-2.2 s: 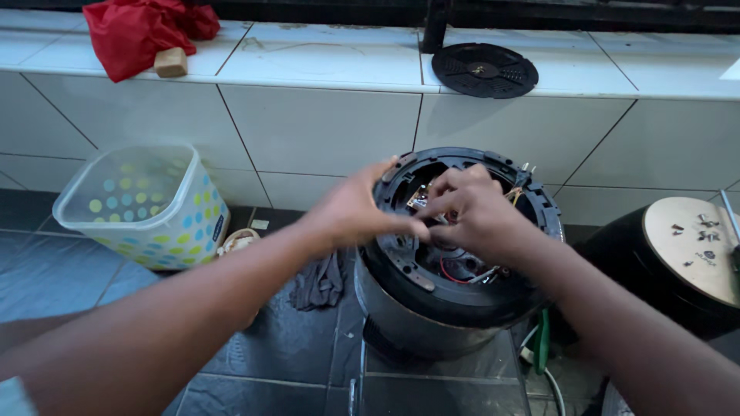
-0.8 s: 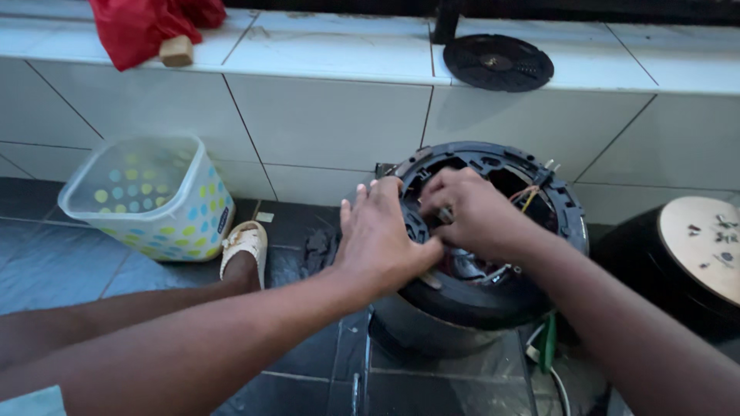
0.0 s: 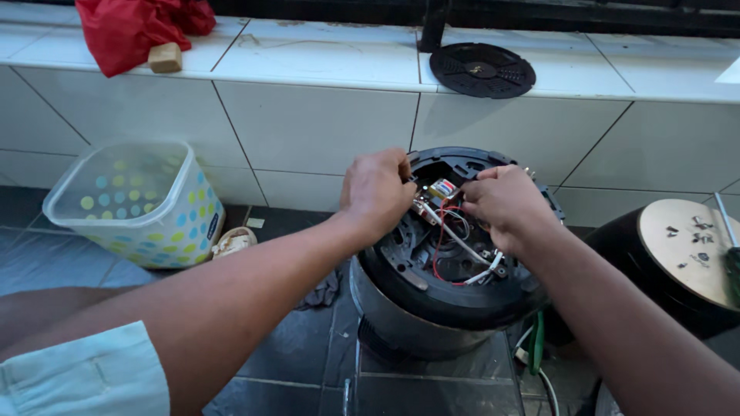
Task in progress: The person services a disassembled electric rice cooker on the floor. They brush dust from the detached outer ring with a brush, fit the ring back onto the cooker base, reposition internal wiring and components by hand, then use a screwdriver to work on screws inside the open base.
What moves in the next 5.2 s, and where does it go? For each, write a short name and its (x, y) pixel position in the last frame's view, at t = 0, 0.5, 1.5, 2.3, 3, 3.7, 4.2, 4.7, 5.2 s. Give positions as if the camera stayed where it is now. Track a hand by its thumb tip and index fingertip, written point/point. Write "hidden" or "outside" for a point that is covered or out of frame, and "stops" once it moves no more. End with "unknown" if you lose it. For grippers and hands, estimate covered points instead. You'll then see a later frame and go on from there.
left hand: (410, 183)/(405, 173) (410, 181)/(414, 163) (410, 173)/(409, 170) (412, 183)/(410, 159) (409, 185)/(401, 158) (412, 191)/(393, 167) (403, 199)/(395, 167) (400, 200)/(390, 165) (417, 193)/(393, 168)
right hand: (460, 189)/(468, 180) (465, 203)/(474, 181) (454, 201)/(484, 173) (461, 195)/(454, 187) (429, 194)/(454, 173) (421, 208)/(442, 188) (406, 194)/(417, 182) (405, 196)/(415, 186) (415, 198)/(407, 154)

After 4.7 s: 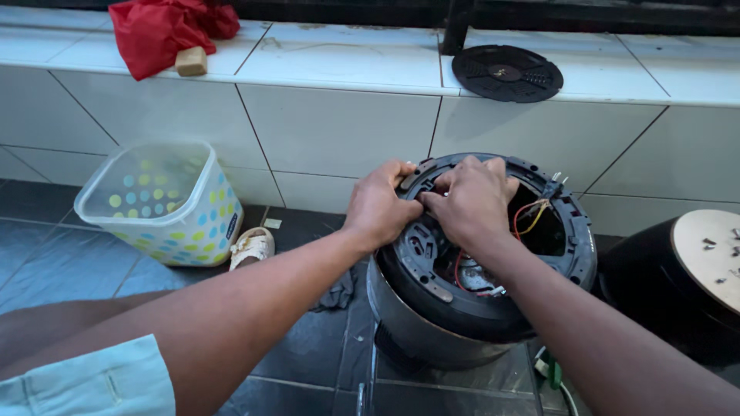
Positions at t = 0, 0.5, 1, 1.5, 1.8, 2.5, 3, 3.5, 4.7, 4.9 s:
black plastic cooker base ring: (486, 245) (485, 245) (484, 248) (474, 238) (476, 233) (488, 239) (486, 239) (479, 235) (467, 235) (466, 235)
left hand: (418, 204)/(409, 169) (436, 197)/(412, 172) (431, 199)/(411, 175) (406, 174)/(401, 184) (388, 182)/(388, 191) (427, 177)/(404, 197) (428, 192)/(411, 164) (423, 190)/(412, 175) (417, 190)/(413, 170) (417, 189)/(414, 168)
right hand: (424, 200)/(434, 190) (433, 202)/(427, 157) (431, 197)/(426, 162) (445, 215)/(461, 226) (416, 244)/(426, 224) (408, 246)/(427, 219) (419, 253)/(431, 211) (523, 194)/(551, 179) (533, 227)/(541, 217) (533, 227)/(547, 215)

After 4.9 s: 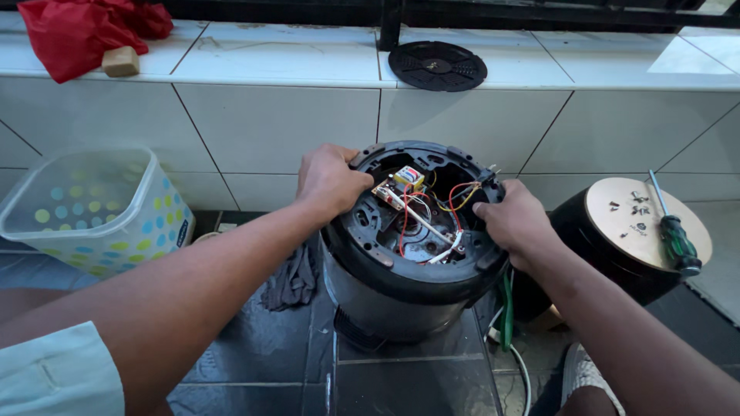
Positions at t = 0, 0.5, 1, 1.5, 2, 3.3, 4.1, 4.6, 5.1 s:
left hand: (367, 180)/(362, 160) (364, 178)/(364, 157) (372, 177)/(357, 144) (365, 169)/(362, 150) (364, 167)/(362, 151) (357, 170)/(354, 161) (355, 169)/(357, 162) (360, 171)/(353, 162) (365, 171)/(358, 162)
right hand: (474, 206)/(486, 195) (477, 212)/(494, 187) (473, 216)/(489, 184) (472, 213)/(494, 184) (478, 208)/(494, 180) (464, 206)/(492, 178) (470, 214)/(477, 189) (470, 215)/(472, 183) (472, 217)/(484, 181)

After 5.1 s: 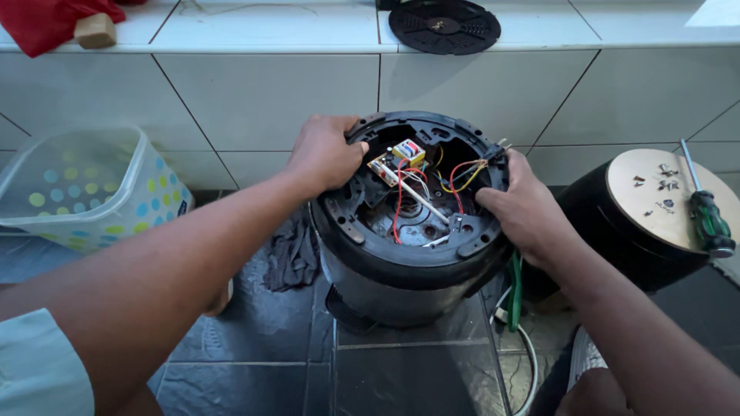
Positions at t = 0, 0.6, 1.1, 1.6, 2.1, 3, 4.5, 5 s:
left hand: (365, 146)/(358, 137) (371, 143)/(364, 130) (354, 138)/(353, 127) (353, 140)/(355, 127) (352, 140)/(353, 129) (355, 146)/(355, 130) (412, 221)/(404, 106) (416, 254)/(438, 133)

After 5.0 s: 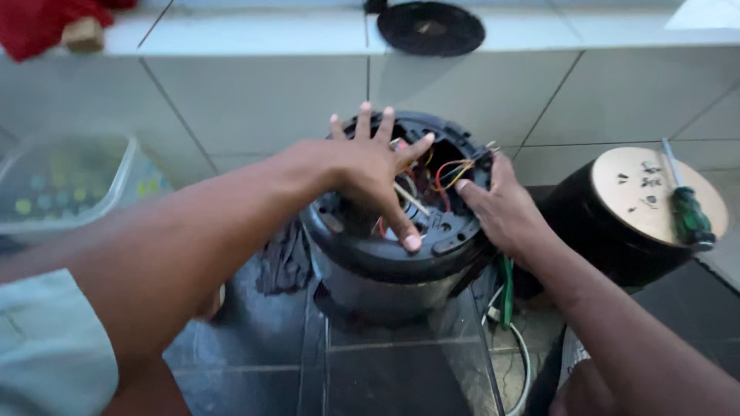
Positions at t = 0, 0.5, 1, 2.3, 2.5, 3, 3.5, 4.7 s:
small dark screw: hidden hidden hidden (624, 175) (624, 175) (624, 175) hidden (592, 183)
left hand: (407, 253)/(427, 134) (404, 253)/(424, 129) (399, 255)/(419, 129) (403, 259)/(417, 132) (406, 258)/(418, 133) (407, 254)/(414, 128) (505, 165)/(485, 90) (588, 185)/(587, 176)
right hand: (464, 181)/(481, 151) (548, 150)/(527, 158) (553, 145)/(540, 152) (522, 127)/(513, 131) (493, 142)/(499, 137) (487, 160)/(489, 147) (570, 143)/(575, 134) (676, 199)/(691, 192)

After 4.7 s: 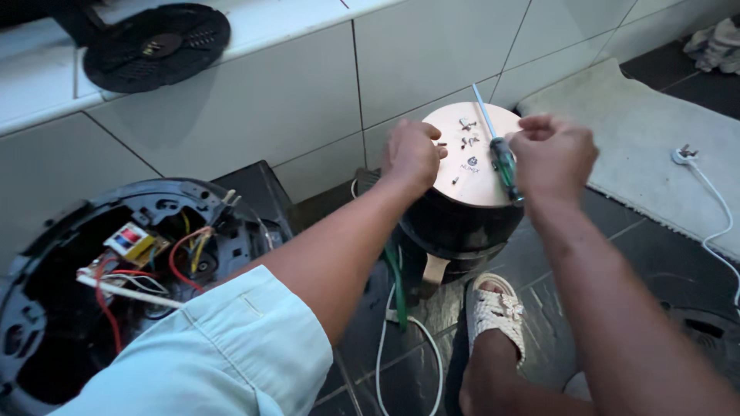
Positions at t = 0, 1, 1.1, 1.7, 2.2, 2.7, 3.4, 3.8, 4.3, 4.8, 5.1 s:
green-handled screwdriver: (499, 146) (529, 121) (522, 123) (517, 112) (518, 116) (533, 119) (410, 137) (407, 156) (390, 157) (391, 160) (403, 155)
small dark screw: (442, 144) hidden hidden hidden (417, 144) hidden hidden hidden hidden hidden hidden
left hand: (439, 147)/(437, 137) (437, 156)/(436, 145) (438, 153)/(437, 144) (421, 138)/(421, 130) (409, 143)/(417, 139) (412, 148)/(417, 144) (434, 126)/(433, 132) (426, 147)/(442, 148) (409, 148)/(422, 148) (411, 145)/(422, 148) (429, 139)/(429, 143)
right hand: (512, 138)/(523, 127) (515, 150)/(525, 154) (503, 162)/(527, 155) (501, 148)/(534, 138) (504, 151)/(526, 140) (514, 155)/(549, 139) (488, 135)/(491, 131) (488, 161)/(496, 160) (477, 154)/(481, 148) (476, 154)/(478, 145) (480, 131)/(484, 119)

